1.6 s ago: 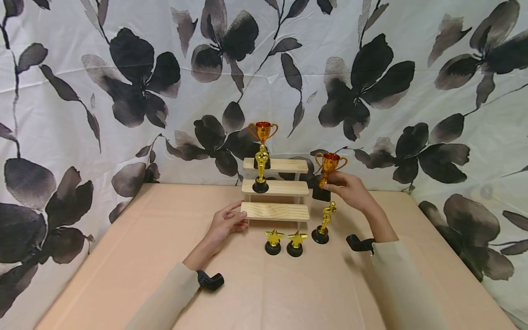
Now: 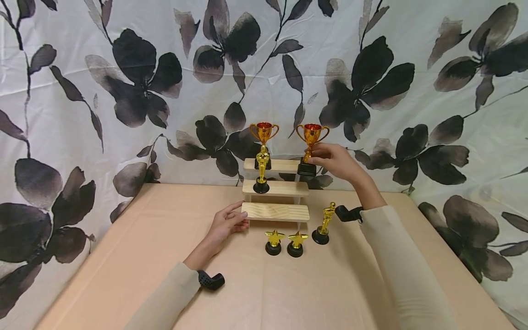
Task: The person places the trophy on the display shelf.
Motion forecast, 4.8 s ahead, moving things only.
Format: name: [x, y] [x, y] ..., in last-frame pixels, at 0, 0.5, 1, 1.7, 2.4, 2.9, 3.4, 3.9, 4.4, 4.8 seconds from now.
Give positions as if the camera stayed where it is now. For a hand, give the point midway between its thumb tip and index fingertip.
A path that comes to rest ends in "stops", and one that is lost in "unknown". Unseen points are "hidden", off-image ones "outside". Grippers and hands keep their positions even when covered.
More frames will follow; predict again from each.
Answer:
orange-gold cup trophy: [309, 149] [304, 146] [300, 148] [297, 148] stops
right hand: [314, 156] [309, 152] [304, 154] [301, 154] [300, 153] [297, 153] [297, 153] [302, 153] [318, 154] [328, 162]

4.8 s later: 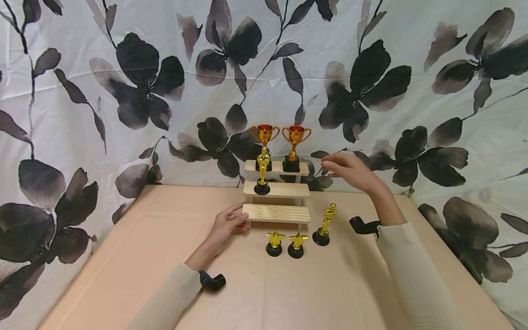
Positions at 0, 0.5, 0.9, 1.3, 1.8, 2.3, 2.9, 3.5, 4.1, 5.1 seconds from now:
right hand: [329, 163] [342, 180] [344, 196] [340, 210] [335, 222] [330, 224] [325, 224] [325, 231] [325, 230] [328, 223]

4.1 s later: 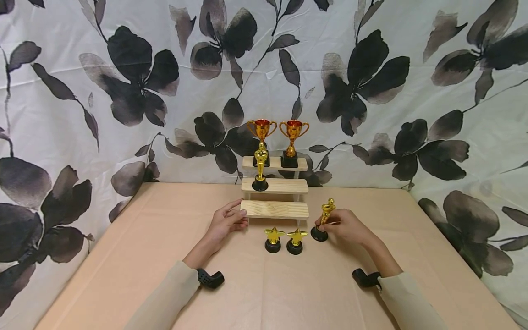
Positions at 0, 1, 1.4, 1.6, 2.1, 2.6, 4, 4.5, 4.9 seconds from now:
gold human statuette trophy: [324, 220] [326, 211] [326, 210] [326, 210] [326, 210] [324, 205] [322, 184] [314, 176] [311, 173]
right hand: [324, 226] [327, 218] [327, 218] [327, 217] [326, 217] [324, 212] [321, 193] [315, 185] [312, 182]

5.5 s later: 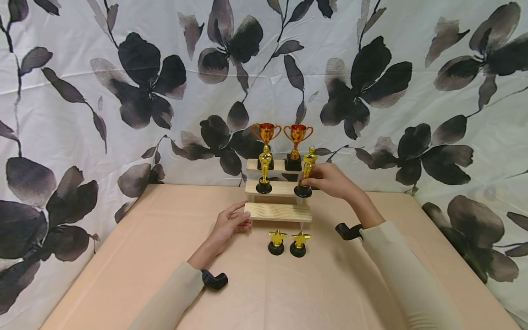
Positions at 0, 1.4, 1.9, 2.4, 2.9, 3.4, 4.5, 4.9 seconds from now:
gold human statuette trophy: [307, 172] [296, 167] stops
right hand: [307, 181] [298, 175] [296, 176] [295, 177] stops

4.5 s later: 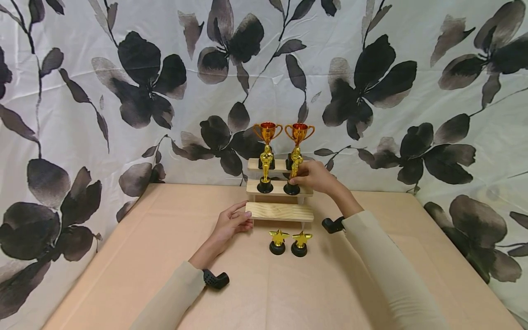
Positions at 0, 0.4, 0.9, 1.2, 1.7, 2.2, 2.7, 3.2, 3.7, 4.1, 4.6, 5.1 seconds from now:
right hand: [297, 181] [298, 182] [298, 179] [298, 179] [299, 179] [300, 179] [307, 181] [316, 191] [318, 205] [313, 219] [306, 231] [305, 237]

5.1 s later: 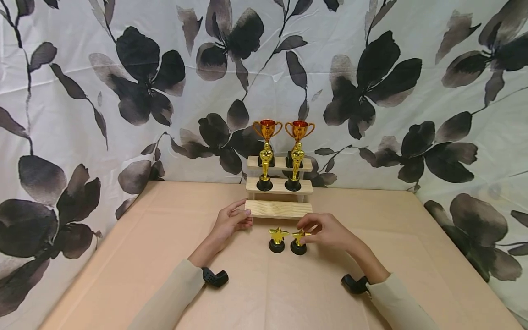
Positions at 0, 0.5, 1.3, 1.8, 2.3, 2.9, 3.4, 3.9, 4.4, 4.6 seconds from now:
small gold star trophy: [299, 242] [299, 242] [301, 242] [301, 240] [301, 236] [302, 233] [299, 227] [297, 219] [290, 212] [287, 208]
right hand: [304, 235] [305, 240] [307, 242] [308, 240] [308, 236] [308, 233] [307, 226] [303, 220] [297, 212] [295, 209]

